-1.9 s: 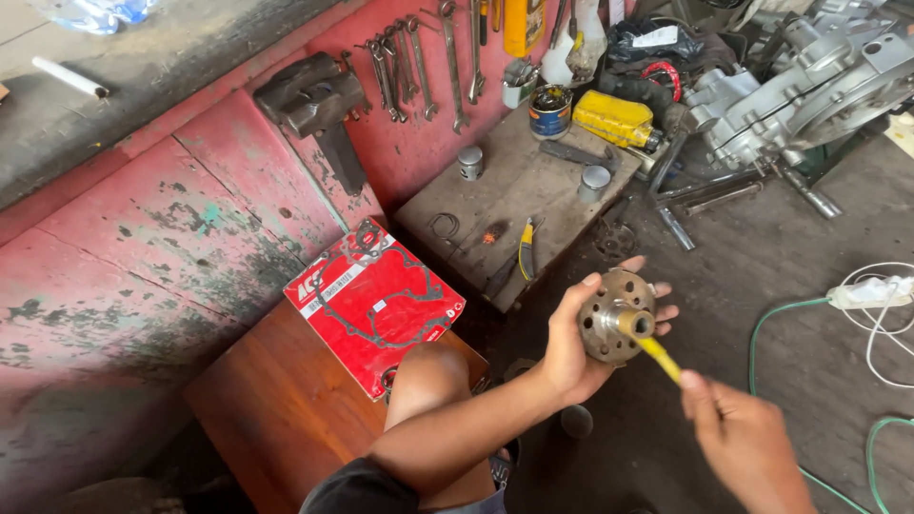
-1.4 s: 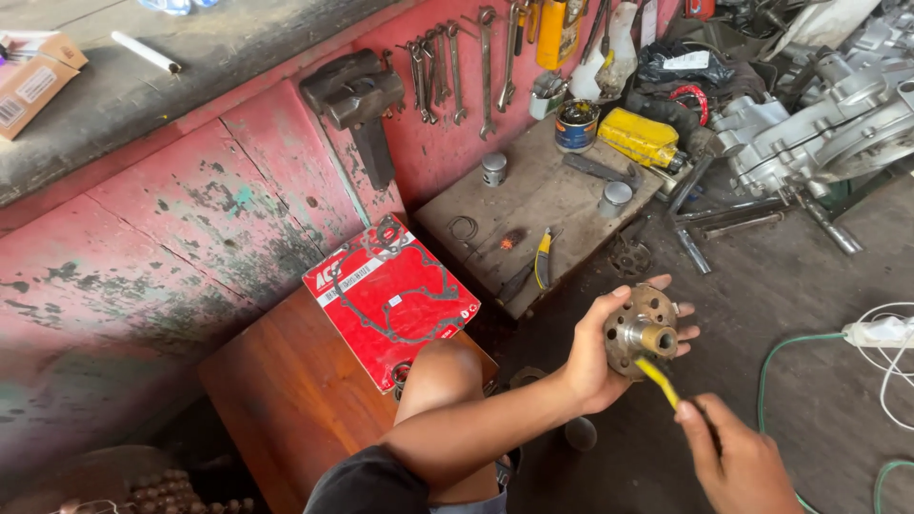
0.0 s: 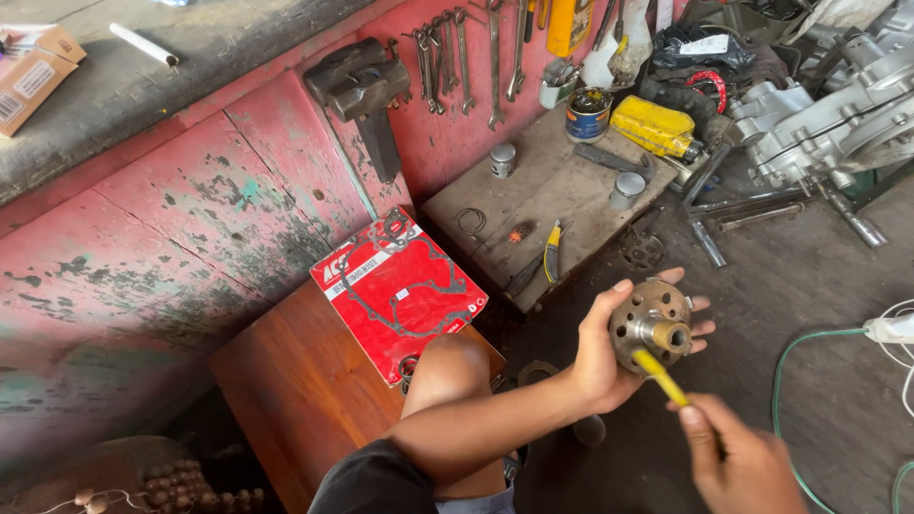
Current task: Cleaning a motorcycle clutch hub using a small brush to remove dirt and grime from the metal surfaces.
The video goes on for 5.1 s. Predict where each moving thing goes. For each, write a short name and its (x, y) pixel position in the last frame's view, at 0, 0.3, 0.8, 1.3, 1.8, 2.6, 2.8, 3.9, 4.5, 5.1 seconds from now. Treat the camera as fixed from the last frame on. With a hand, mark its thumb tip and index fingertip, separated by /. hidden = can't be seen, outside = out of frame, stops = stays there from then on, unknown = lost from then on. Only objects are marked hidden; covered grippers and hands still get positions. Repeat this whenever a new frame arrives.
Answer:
metal clutch hub with shaft: (651, 327) (645, 321) (647, 328) (641, 331) (640, 339) (663, 357) (657, 356) (674, 395) (660, 364) (642, 339)
small yellow brush: (667, 383) (693, 378) (683, 384) (663, 395) (685, 400) (649, 408) (650, 408) (727, 404) (705, 408) (684, 395)
left hand: (621, 284)/(678, 271) (615, 281)/(674, 263) (617, 287)/(675, 268) (611, 293)/(671, 273) (609, 293)/(667, 282) (637, 315)/(697, 306) (629, 314)/(691, 304) (666, 339)/(724, 355) (641, 314)/(704, 315) (622, 300)/(679, 288)
right hand: (690, 419)/(679, 409) (715, 417)/(704, 406) (704, 424)/(692, 410) (696, 432)/(689, 416) (714, 442)/(706, 426) (674, 447)/(662, 439) (676, 446)/(664, 444) (755, 439)/(738, 438) (726, 445)/(708, 451) (710, 434)/(691, 442)

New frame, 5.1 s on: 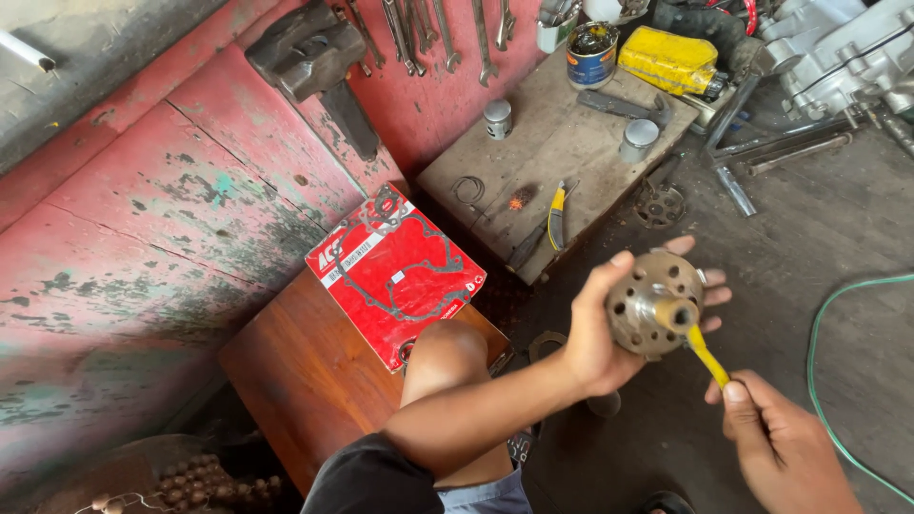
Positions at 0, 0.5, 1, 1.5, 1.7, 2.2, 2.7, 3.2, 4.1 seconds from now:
metal clutch hub with shaft: (654, 304) (676, 337) (666, 310) (684, 340) (683, 335) (680, 312) (677, 316) (660, 278) (565, 248)
small yellow brush: (707, 356) (729, 345) (721, 354) (736, 344) (734, 348) (739, 358) (673, 355) (715, 350) (840, 337)
left hand: (629, 264)/(696, 243) (658, 292)/(719, 271) (642, 271)/(711, 260) (667, 287)/(724, 277) (658, 280)/(719, 267) (651, 260)/(724, 256) (640, 267)/(707, 253) (636, 234)/(683, 240) (555, 218)/(549, 232)
right hand: (736, 396)/(716, 404) (746, 387)/(730, 394) (743, 387)/(728, 397) (753, 383)/(736, 393) (752, 384)/(733, 393) (756, 392)/(737, 400) (696, 390)/(686, 400) (748, 390)/(743, 397) (875, 375)/(853, 382)

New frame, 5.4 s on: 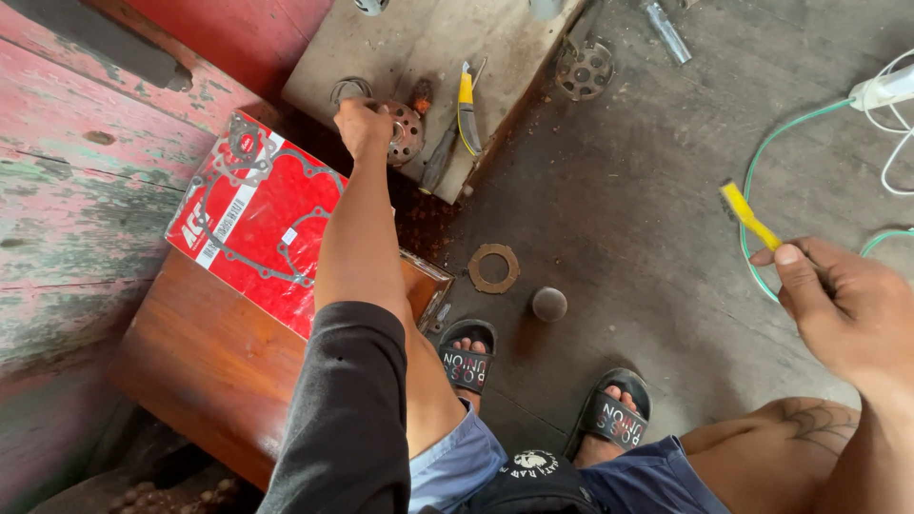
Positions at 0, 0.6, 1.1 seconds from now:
left hand: (379, 115)/(379, 117) (398, 101)/(387, 104) (473, 126)/(450, 112)

